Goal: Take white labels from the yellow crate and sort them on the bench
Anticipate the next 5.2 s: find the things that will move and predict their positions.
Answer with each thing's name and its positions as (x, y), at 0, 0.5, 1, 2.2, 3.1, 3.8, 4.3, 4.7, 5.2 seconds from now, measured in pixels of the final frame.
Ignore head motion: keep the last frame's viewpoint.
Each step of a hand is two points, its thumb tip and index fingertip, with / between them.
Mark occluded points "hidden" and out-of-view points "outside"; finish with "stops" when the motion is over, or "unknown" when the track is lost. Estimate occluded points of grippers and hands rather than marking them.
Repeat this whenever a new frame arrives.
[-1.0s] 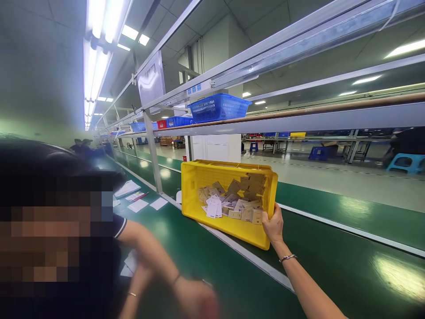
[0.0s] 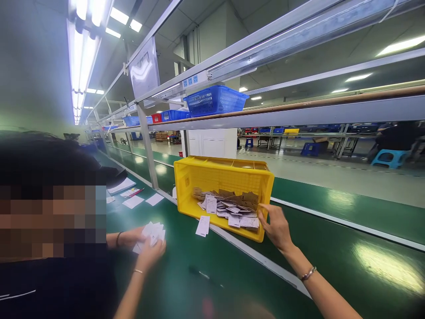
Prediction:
left hand: (163, 241)/(163, 247) (146, 239)/(160, 239) (163, 247)/(163, 246) (154, 240)/(155, 247) (132, 232)/(143, 246) (172, 240)/(182, 234) (136, 229)/(143, 222) (157, 221)/(172, 229) outside
right hand: (258, 212)/(257, 204) (231, 209)/(234, 204) (235, 209)/(238, 202) unknown

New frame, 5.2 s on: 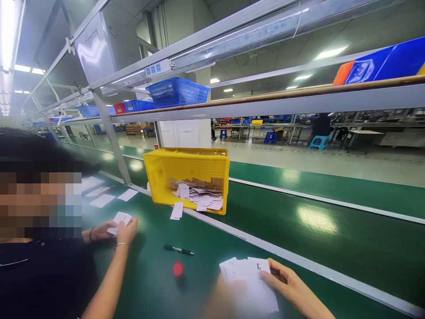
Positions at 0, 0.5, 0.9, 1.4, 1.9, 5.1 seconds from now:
left hand: (249, 285)/(244, 264) (248, 284)/(246, 267) (248, 284)/(245, 262) (249, 285)/(243, 260) (239, 282)/(236, 257) (122, 229)/(114, 238)
right hand: (261, 271)/(257, 276) (267, 262)/(254, 261) (263, 268)/(252, 266) (264, 268)/(253, 265) (269, 260)/(259, 259) unknown

